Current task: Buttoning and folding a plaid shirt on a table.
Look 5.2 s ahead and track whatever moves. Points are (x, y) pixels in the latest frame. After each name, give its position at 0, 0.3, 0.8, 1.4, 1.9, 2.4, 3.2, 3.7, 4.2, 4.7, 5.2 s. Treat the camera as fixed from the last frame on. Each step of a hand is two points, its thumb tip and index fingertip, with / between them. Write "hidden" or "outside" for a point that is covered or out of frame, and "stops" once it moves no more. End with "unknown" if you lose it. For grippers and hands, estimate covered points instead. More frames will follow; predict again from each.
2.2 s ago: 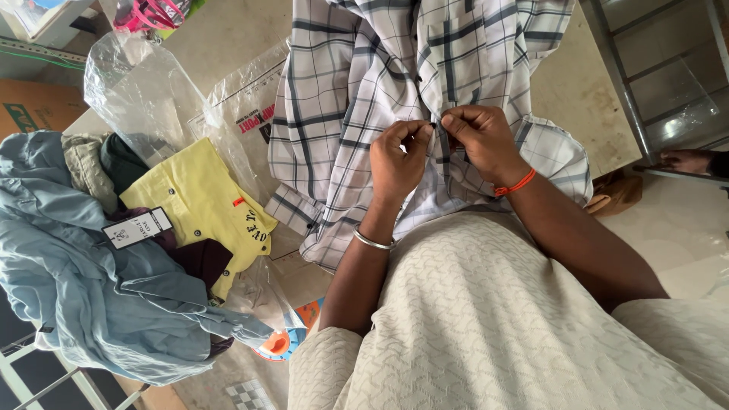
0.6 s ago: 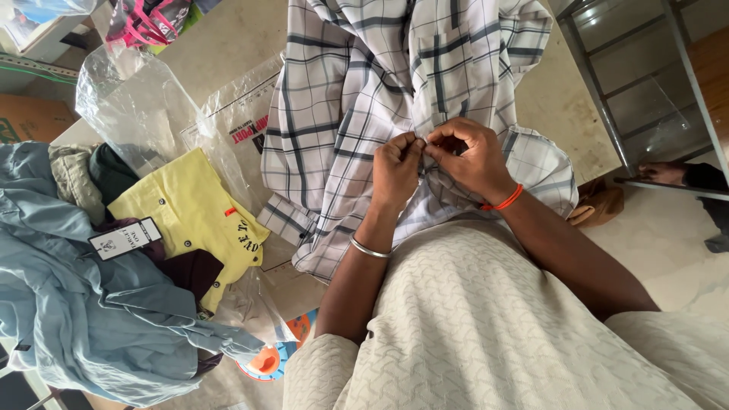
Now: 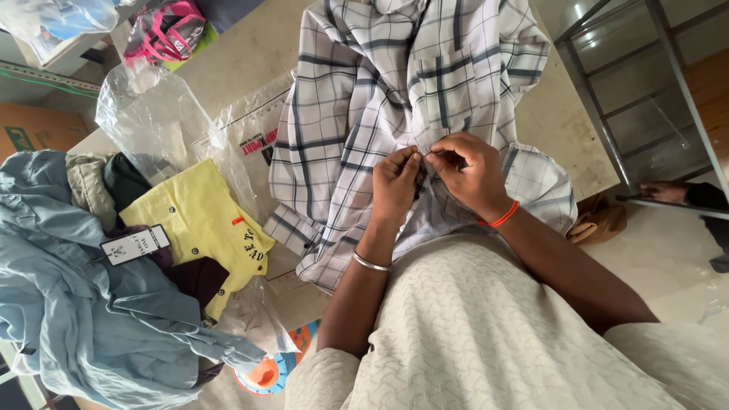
right hand: (429, 156)/(438, 147) (428, 168)/(434, 151) (433, 161)/(437, 152) (444, 152)/(437, 151) (437, 153)/(440, 148) (445, 148)/(443, 149) (444, 152)/(438, 153) (447, 154)/(440, 154) (438, 160)/(443, 155) (433, 170)/(438, 161) (440, 158)/(443, 152)

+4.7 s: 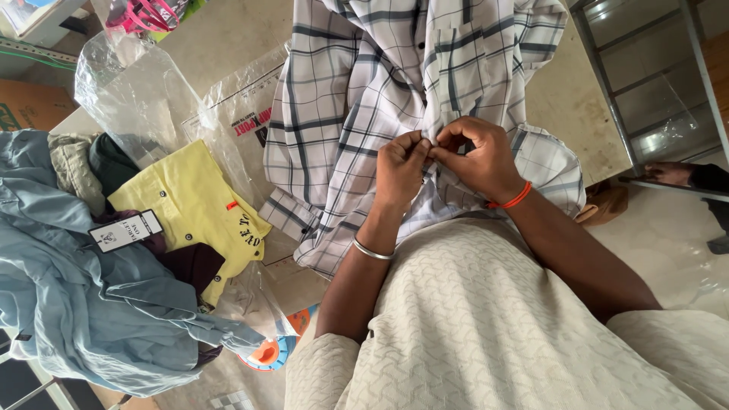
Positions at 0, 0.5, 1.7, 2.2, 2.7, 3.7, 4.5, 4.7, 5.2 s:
left hand: (428, 141)/(435, 139) (432, 140)/(436, 140) (429, 143)/(435, 141) (427, 150)/(432, 149) (430, 152)/(428, 150) (431, 155)/(438, 158) (430, 152)/(437, 151) (432, 153)/(439, 152) (438, 152)/(449, 133)
right hand: (434, 152)/(440, 142) (442, 139)/(444, 133) (442, 136)/(443, 136) (441, 144)/(440, 144) (443, 149)/(443, 151) (441, 155)/(446, 153) (438, 163)/(443, 143) (443, 162)/(441, 144) (458, 158)/(447, 145)

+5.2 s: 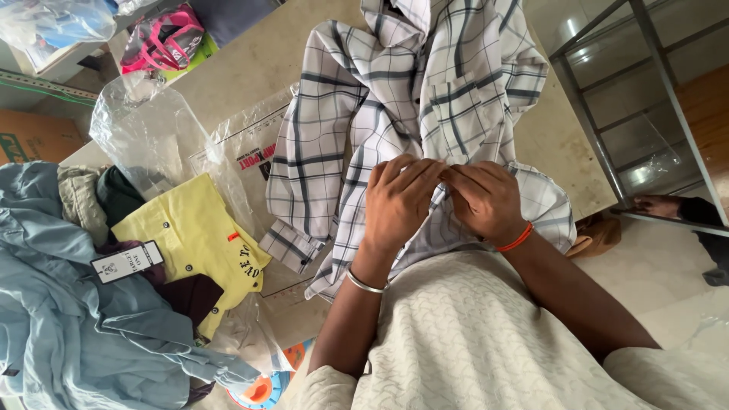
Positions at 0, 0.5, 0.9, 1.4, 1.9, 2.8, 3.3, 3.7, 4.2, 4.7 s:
white plaid shirt: (421, 142) (420, 143) (419, 146) (423, 150) (423, 151) (421, 154) (423, 154) (415, 164) (394, 103) (389, 101)
left hand: (435, 178)/(446, 160) (430, 183)/(437, 171) (425, 182)/(430, 170) (434, 186)/(437, 176) (428, 190)/(434, 178) (421, 197)/(426, 189) (423, 199)/(433, 185) (370, 137)/(338, 105) (304, 87)/(265, 60) (305, 95)/(268, 67)
right hand: (455, 183)/(445, 170) (453, 181)/(450, 172) (439, 179)/(442, 175) (453, 173)/(454, 174) (441, 182)/(447, 180) (443, 194)/(438, 181) (445, 191)/(449, 185) (472, 122)/(483, 94) (466, 53)/(478, 7) (478, 53)/(483, 28)

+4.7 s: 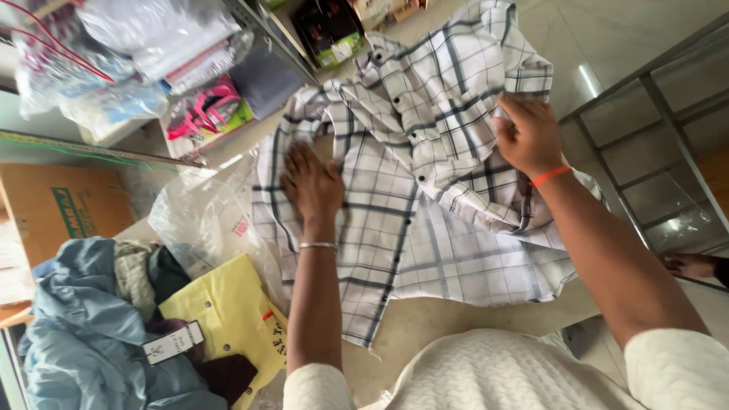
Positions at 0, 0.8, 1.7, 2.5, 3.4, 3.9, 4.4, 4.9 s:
white plaid shirt: (416, 169) (438, 201) (432, 192) (426, 196) (420, 196) stops
left hand: (337, 163)/(304, 140) (388, 330)/(396, 303) (417, 331)/(397, 302) (436, 334)/(422, 295) (423, 262)/(418, 240) (426, 241)/(415, 227) (430, 242)/(424, 230) (433, 241)/(426, 231)
right hand: (499, 126)/(503, 105) (620, 303)/(633, 281) (558, 320)/(558, 296) (479, 346)/(471, 329) (445, 292)/(456, 281) (443, 245)/(445, 231) stops

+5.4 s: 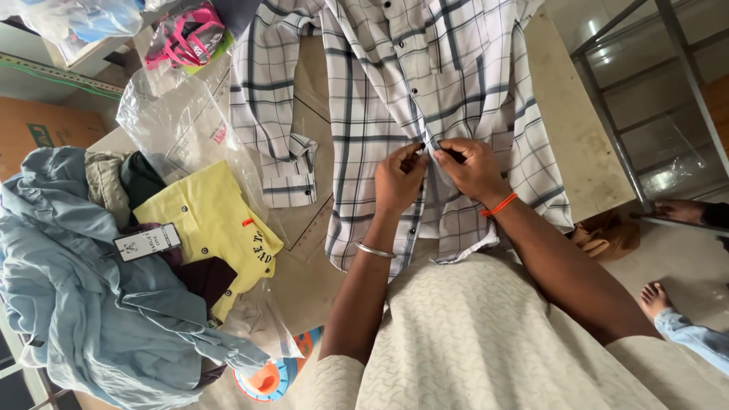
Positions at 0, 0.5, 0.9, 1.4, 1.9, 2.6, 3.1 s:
white plaid shirt: (416, 102) (415, 104) (417, 103) (414, 99) (426, 104) (442, 91) (440, 97)
left hand: (425, 159)/(420, 148) (424, 150)/(425, 150) (421, 148)/(418, 153) (425, 147)/(422, 149) (433, 151)/(427, 153) (450, 147)/(444, 147) (449, 146)/(443, 147)
right hand: (436, 154)/(438, 148) (433, 158)/(432, 154) (439, 150)/(435, 152) (437, 153)/(433, 151) (635, 207)/(634, 205) (545, 302)/(558, 312) (651, 195)/(648, 190)

